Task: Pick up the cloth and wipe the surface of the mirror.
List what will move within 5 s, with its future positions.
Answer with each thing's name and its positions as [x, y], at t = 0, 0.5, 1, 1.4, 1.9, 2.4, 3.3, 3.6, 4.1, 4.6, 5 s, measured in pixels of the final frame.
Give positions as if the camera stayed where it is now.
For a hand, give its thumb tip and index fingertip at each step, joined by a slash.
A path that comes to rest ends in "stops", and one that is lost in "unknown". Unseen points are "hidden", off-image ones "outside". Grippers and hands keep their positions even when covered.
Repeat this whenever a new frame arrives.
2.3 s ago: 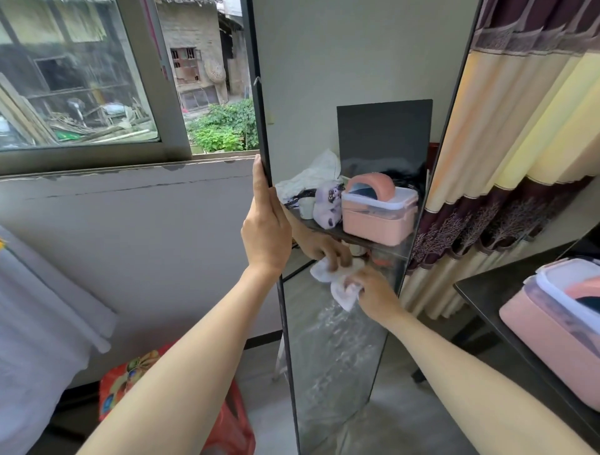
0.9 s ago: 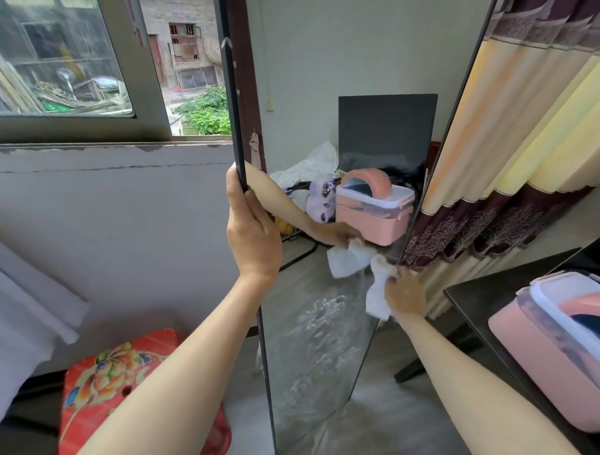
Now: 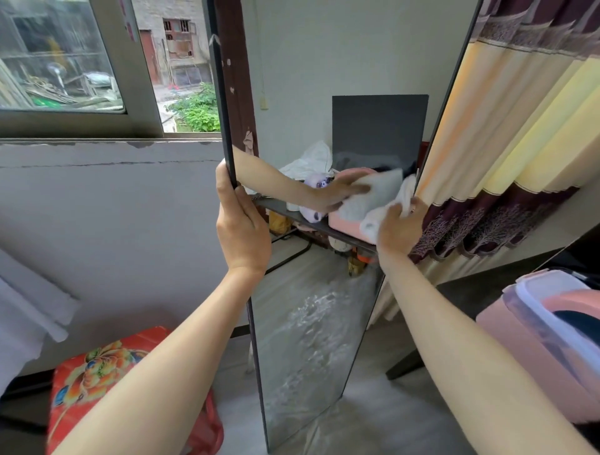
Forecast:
white cloth: [394, 208] [374, 251] [406, 194] [371, 273] [348, 312] [307, 335] [276, 286] [255, 362] [274, 322] [267, 396] [276, 400]
left hand: [237, 188]/[219, 161] [232, 188]/[214, 159] [242, 187]/[226, 159] [245, 188]/[226, 161] [238, 187]/[219, 159] [242, 189]/[222, 160] [238, 193]/[230, 166] [237, 194]/[234, 170] [244, 205]/[254, 191] [239, 362]/[244, 364] [253, 364]/[274, 385]
right hand: [401, 206]/[410, 200] [382, 246]/[385, 244] [401, 203]/[416, 182] [386, 263]/[391, 264] [361, 299]/[361, 306] [317, 323]/[319, 325] [276, 283]/[300, 263] [267, 348]/[276, 344] [268, 333]/[277, 323] [289, 395]/[284, 419] [296, 368]/[277, 358]

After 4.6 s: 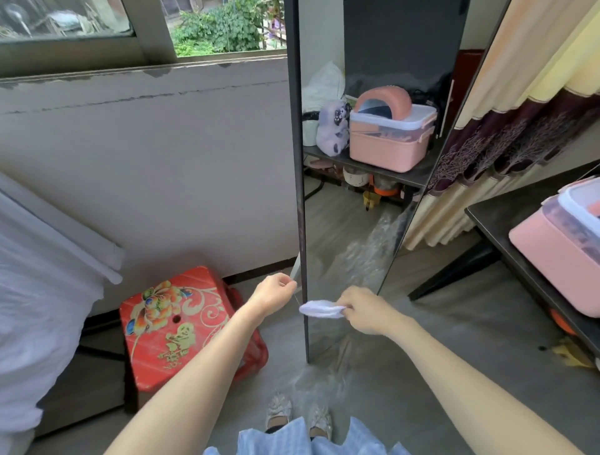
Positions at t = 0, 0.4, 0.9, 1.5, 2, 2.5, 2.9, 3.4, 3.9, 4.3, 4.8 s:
white cloth: [323, 309] [334, 310] [341, 302] [344, 226] [346, 285] [337, 267] [397, 202] [411, 189] [444, 138] [450, 121] [372, 132]
left hand: [293, 283]/[297, 285] [309, 283]/[328, 300] [333, 298]/[327, 302] [289, 242]/[289, 232] [297, 223]/[311, 230] [301, 223]/[305, 238] [297, 209]/[303, 224] [296, 162]/[313, 180] [294, 139]/[306, 171] [293, 143]/[301, 135] [287, 139]/[294, 110]
right hand: [343, 307]/[343, 325] [349, 283]/[331, 276] [359, 275]/[333, 286] [343, 225]/[352, 219] [348, 280]/[356, 273] [344, 270]/[340, 267] [399, 208]/[402, 200] [414, 187]/[421, 175] [446, 145]/[449, 136] [458, 124]/[460, 115] [380, 132]/[370, 120]

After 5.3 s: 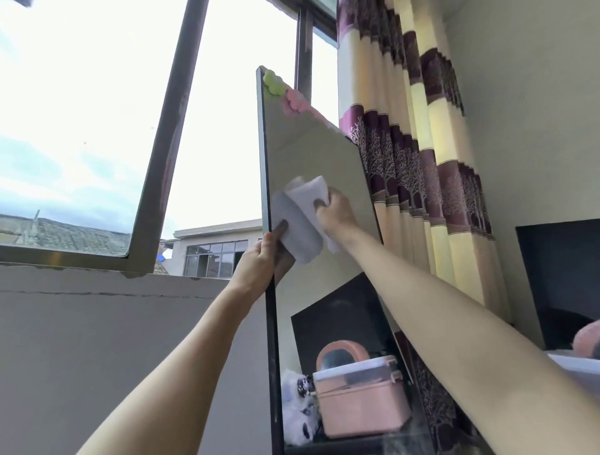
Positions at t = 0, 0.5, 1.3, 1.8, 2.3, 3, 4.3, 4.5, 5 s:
white cloth: [313, 202] [351, 358] [360, 445] [378, 285] [381, 376] [397, 326] [390, 317] [380, 320] [399, 335]
left hand: [268, 228]/[283, 227] [256, 264]/[265, 272] [253, 276]/[258, 279] [243, 285]/[258, 295] [251, 284]/[255, 292] [264, 295]/[269, 311] [265, 295]/[268, 308] [260, 295]/[264, 308] [266, 299]/[269, 310]
right hand: [318, 200]/[310, 196] [355, 347]/[357, 362] [365, 431]/[356, 443] [392, 288]/[395, 283] [383, 379]/[377, 370] [404, 318]/[406, 306] [392, 314]/[393, 298] [378, 328]/[381, 311] [402, 331]/[404, 332]

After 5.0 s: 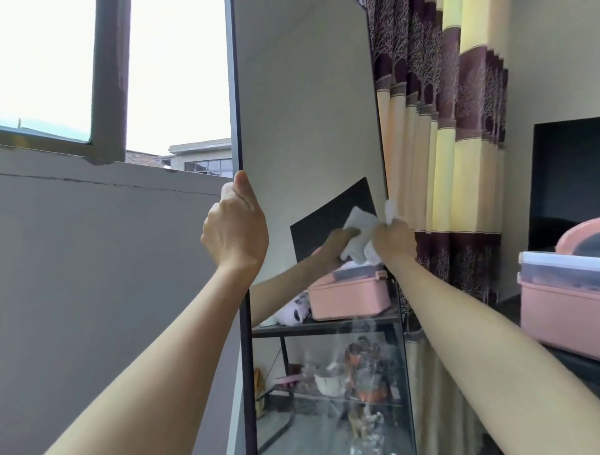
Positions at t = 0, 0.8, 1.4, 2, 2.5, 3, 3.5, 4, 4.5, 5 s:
white cloth: [382, 230] [375, 200] [393, 270] [379, 267] [369, 187] [393, 373] [381, 345] [361, 291] [369, 402] outside
left hand: [231, 173]/[240, 193] [229, 175]/[239, 195] [230, 174]/[241, 195] [224, 175]/[237, 202] [227, 178]/[240, 205] [222, 173]/[232, 195] [227, 240]/[239, 256] [241, 273]/[254, 297] [226, 276]/[241, 301] [237, 273]/[249, 304]
right hand: [386, 225]/[388, 228] [377, 198]/[381, 184] [391, 242]/[399, 253] [373, 250]/[376, 250] [369, 176]/[371, 168] [393, 351]/[393, 351] [379, 342]/[382, 335] [367, 287]/[367, 264] [377, 392]/[374, 396] outside

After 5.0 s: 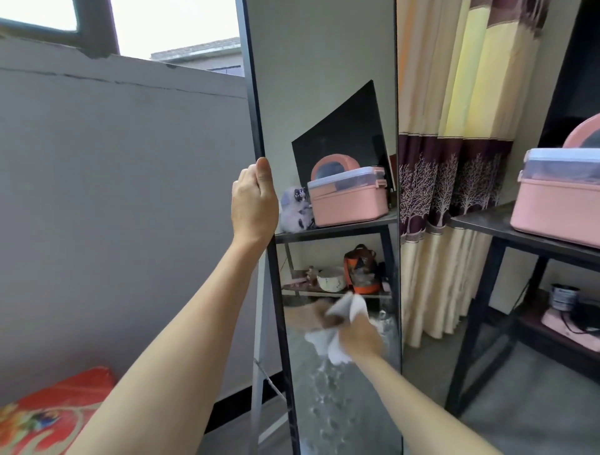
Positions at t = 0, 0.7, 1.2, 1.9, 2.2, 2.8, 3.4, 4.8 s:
white cloth: [347, 330] [379, 331] [354, 351] [356, 326] [368, 303] [316, 167] [322, 212] [340, 327]
left hand: [257, 159]/[270, 186] [258, 161]/[267, 189] [278, 264]/[267, 247] [348, 303]/[343, 306] [346, 268]/[383, 295] [256, 202]/[263, 190] [275, 218]/[274, 191] [276, 282]/[267, 261]
right hand: [354, 316]/[351, 320] [372, 313]/[368, 320] [363, 324]/[355, 327] [363, 307]/[354, 303] [368, 282]/[342, 285] [322, 173]/[320, 163] [326, 212]/[319, 188] [351, 327]/[343, 311]

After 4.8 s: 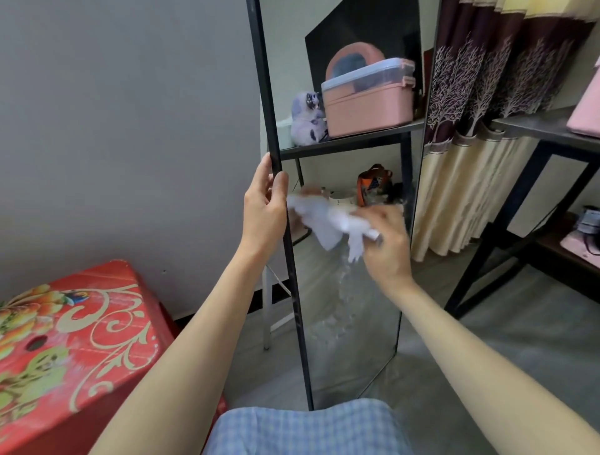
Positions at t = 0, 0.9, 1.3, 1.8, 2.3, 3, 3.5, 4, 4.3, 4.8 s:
white cloth: [351, 228] [358, 267] [385, 172] [377, 288] [392, 216] [392, 228] [388, 168] [394, 247] [377, 138] [410, 172]
left hand: [283, 174]/[272, 153] [279, 172]/[268, 152] [283, 172]/[268, 153] [283, 173]/[267, 156] [289, 172]/[272, 154] [287, 175]/[272, 156] [288, 175]/[277, 157] [285, 167]/[276, 148] [289, 114]/[258, 78] [281, 100]/[247, 59]
right hand: [362, 228]/[355, 212] [368, 274]/[359, 266] [399, 184]/[389, 169] [383, 271]/[366, 275] [392, 230]/[393, 216] [398, 225]/[400, 222] [394, 157]/[408, 132] [408, 229]/[415, 224] [381, 138]/[393, 111] [419, 164]/[429, 155]

